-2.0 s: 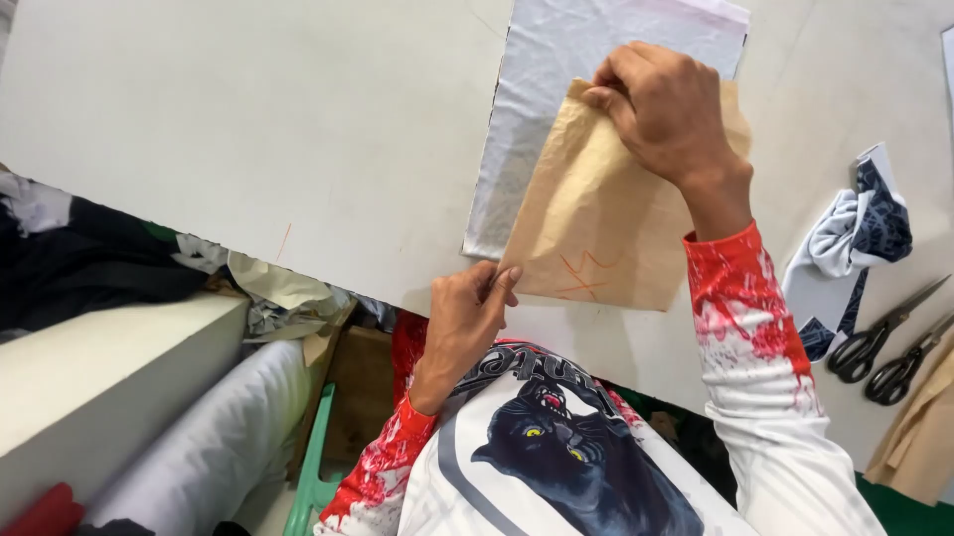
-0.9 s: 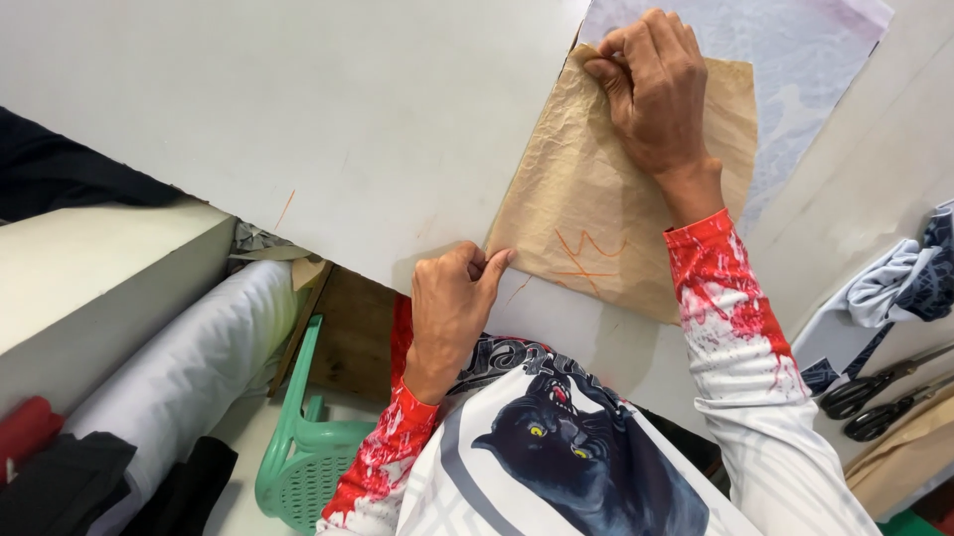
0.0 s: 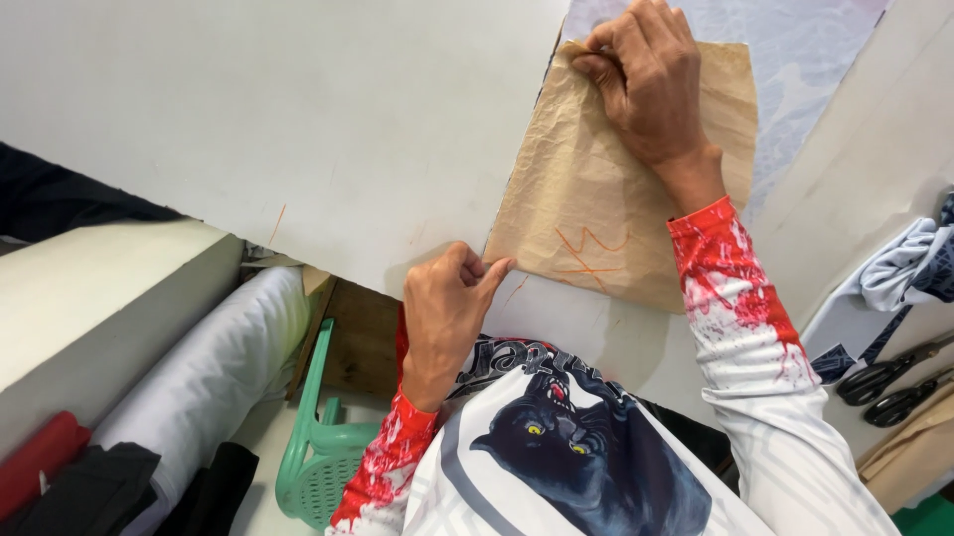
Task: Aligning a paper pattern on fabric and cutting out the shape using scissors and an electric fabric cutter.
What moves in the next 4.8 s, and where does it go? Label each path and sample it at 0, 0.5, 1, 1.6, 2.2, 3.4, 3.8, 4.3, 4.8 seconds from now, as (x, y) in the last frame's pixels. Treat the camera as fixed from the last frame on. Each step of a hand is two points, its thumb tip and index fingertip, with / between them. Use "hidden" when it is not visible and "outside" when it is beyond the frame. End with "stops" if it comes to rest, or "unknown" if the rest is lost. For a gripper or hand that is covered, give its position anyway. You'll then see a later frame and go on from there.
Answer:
brown paper pattern: (626, 171) (639, 171) (642, 167) (659, 174) (657, 183) (669, 194) (665, 186) (667, 189) (658, 180)
left hand: (512, 263)/(472, 284) (619, 207)/(625, 189) (614, 214)/(646, 165) (631, 226)/(647, 165) (641, 241)/(662, 156) (646, 273)/(674, 164) (644, 276)/(675, 167) (647, 282)/(687, 184) (608, 294)/(611, 297)
right hand: (573, 45)/(595, 50) (578, 43)/(600, 51) (585, 38)/(595, 46) (631, 68)/(645, 59) (671, 150)/(677, 115) (672, 324)/(684, 305) (667, 311)/(676, 302) (680, 312)/(681, 304) (671, 306)/(671, 297)

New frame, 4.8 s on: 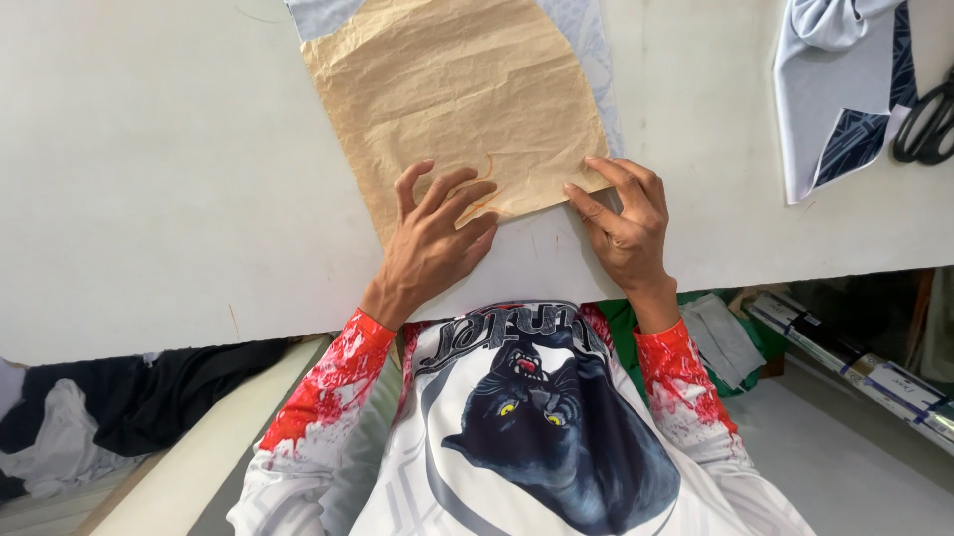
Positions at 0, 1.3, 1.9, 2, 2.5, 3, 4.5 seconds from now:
brown paper pattern: (459, 101) (439, 90) (447, 109) (450, 108) (460, 112) (456, 108) (460, 99)
left hand: (495, 222)/(494, 223) (362, 148)/(347, 160) (385, 251)/(397, 243) (384, 252)/(394, 245) (383, 256)/(391, 248) (392, 258)/(395, 246) (548, 196)/(522, 130)
right hand: (573, 195)/(564, 187) (610, 104)/(617, 101) (598, 173)/(573, 175) (604, 175)/(579, 179) (604, 186)/(582, 188) (598, 203)/(580, 188) (604, 207)/(603, 188)

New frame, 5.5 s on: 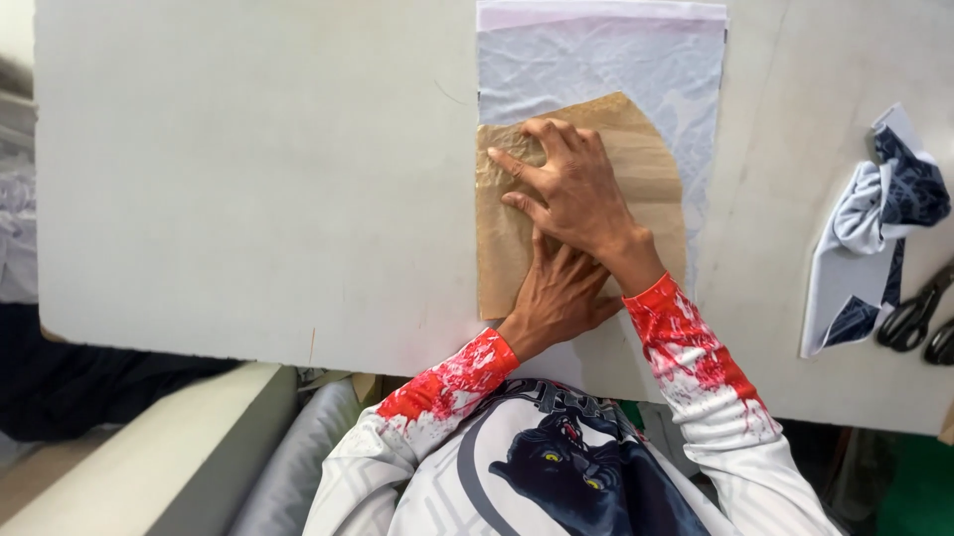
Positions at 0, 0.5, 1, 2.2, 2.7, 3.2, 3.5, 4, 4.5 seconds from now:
left hand: (627, 298)/(621, 249) (628, 296)/(633, 241) (629, 298)/(633, 243) (603, 293)/(615, 170) (600, 291)/(619, 177) (593, 285)/(619, 177) (594, 286)/(618, 177) (593, 287)/(615, 178) (598, 285)/(608, 180)
right hand: (502, 196)/(496, 158) (520, 193)/(528, 139) (536, 193)/(515, 141) (580, 138)/(582, 103) (571, 130)/(590, 125) (545, 141)/(552, 130) (514, 135)/(527, 136) (510, 141)/(511, 144) (501, 143)/(515, 131)

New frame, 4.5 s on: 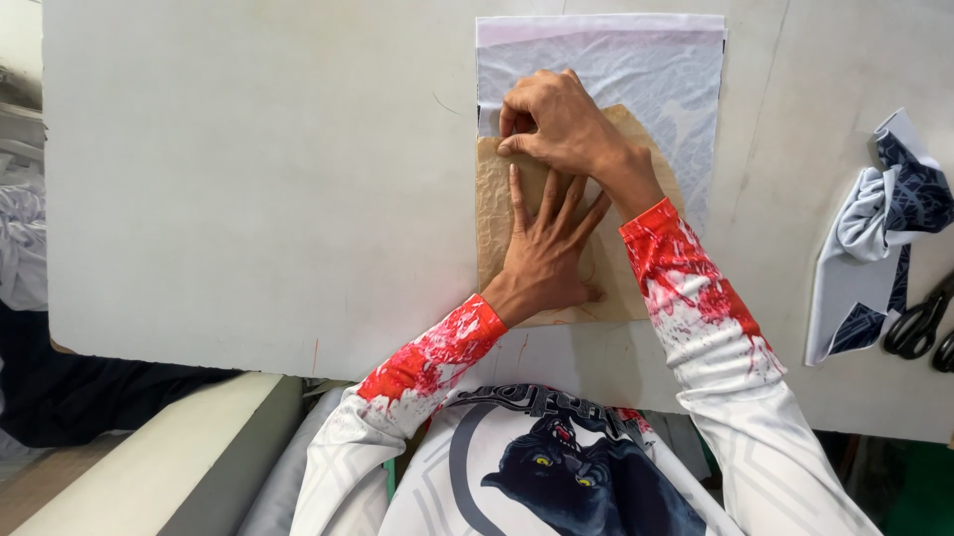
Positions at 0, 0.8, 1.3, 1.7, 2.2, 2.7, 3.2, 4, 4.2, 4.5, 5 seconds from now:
left hand: (599, 292)/(608, 188) (605, 297)/(624, 182) (604, 296)/(623, 186) (605, 298)/(623, 180) (604, 301)/(616, 175) (600, 298)/(607, 176) (603, 297)/(607, 175) (597, 301)/(608, 172) stops
right hand: (500, 153)/(514, 141) (602, 138)/(618, 91) (599, 131)/(621, 101) (615, 164)/(614, 135) (596, 136)/(620, 87) (618, 129)/(611, 124) (596, 133)/(607, 123) (650, 103)/(645, 115) (613, 141)/(611, 118) (605, 150)/(607, 124) (598, 118)/(610, 113)

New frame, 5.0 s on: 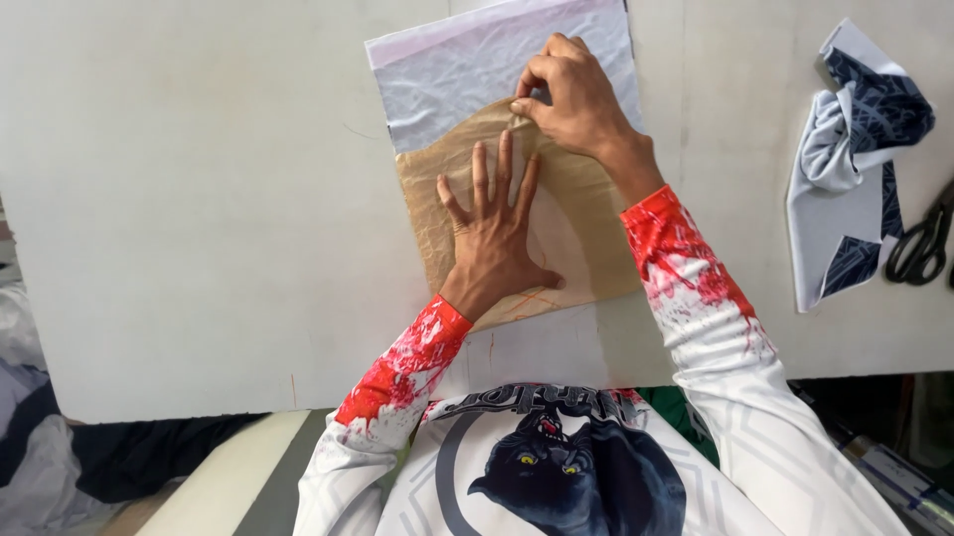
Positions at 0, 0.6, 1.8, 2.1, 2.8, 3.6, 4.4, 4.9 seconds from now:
brown paper pattern: (519, 213) (526, 214) (646, 415) (645, 441) (638, 510) (790, 246) (704, 204) (520, 229)
left hand: (558, 287)/(534, 155) (571, 303)/(544, 178) (543, 444)/(527, 440) (528, 441)/(519, 452) (608, 506)/(602, 503) (600, 315)/(586, 351) (604, 315)/(607, 313) (484, 325)/(506, 349)
right hand: (516, 107)/(525, 99) (519, 123)/(534, 121) (806, 380)/(794, 359) (810, 413)/(800, 381) (658, 476)/(671, 461) outside (730, 59)/(737, 59) (445, 143)/(459, 134)

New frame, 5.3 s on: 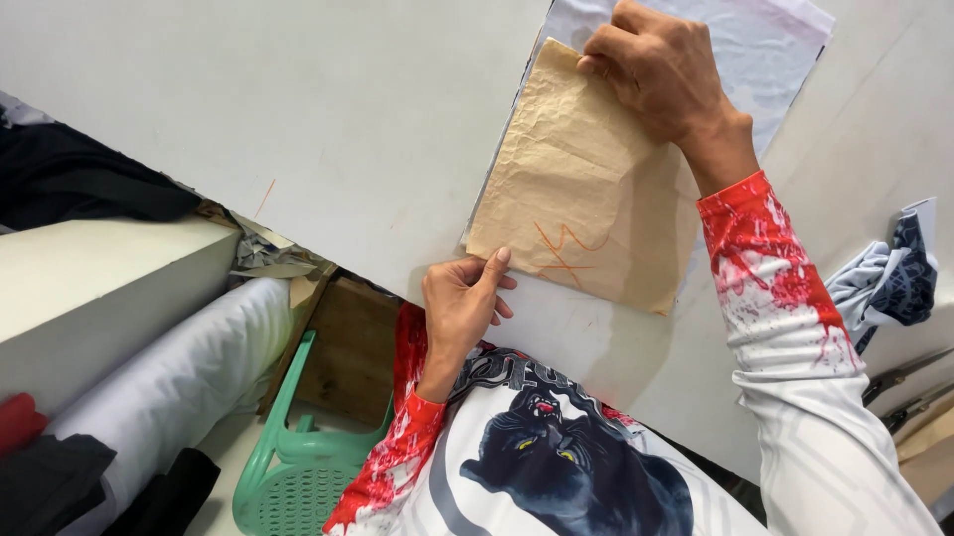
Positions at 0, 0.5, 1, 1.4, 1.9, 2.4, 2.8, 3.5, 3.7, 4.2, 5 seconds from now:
brown paper pattern: (596, 182) (588, 174) (592, 170) (597, 167) (597, 168) (617, 168) (615, 162) (627, 155) (627, 159) (623, 164) (632, 171)
left hand: (508, 247)/(514, 289) (506, 251)/(489, 304) (612, 167)/(616, 155) (607, 179)/(620, 146) (620, 185)/(625, 135) (623, 193)/(639, 135) (624, 189)/(641, 133) (636, 190)/(649, 133) (632, 194)/(652, 135) (631, 197)/(647, 134) (634, 197)/(652, 140)
right hand: (583, 50)/(597, 55) (570, 45)/(591, 52) (570, 44)/(592, 51) (574, 46)/(602, 54) (579, 52)/(607, 49) (667, 71)/(681, 69) (671, 62)/(684, 61) (652, 109)/(675, 74) (641, 127)/(674, 71) (618, 264)/(651, 126) (642, 328)/(671, 309)

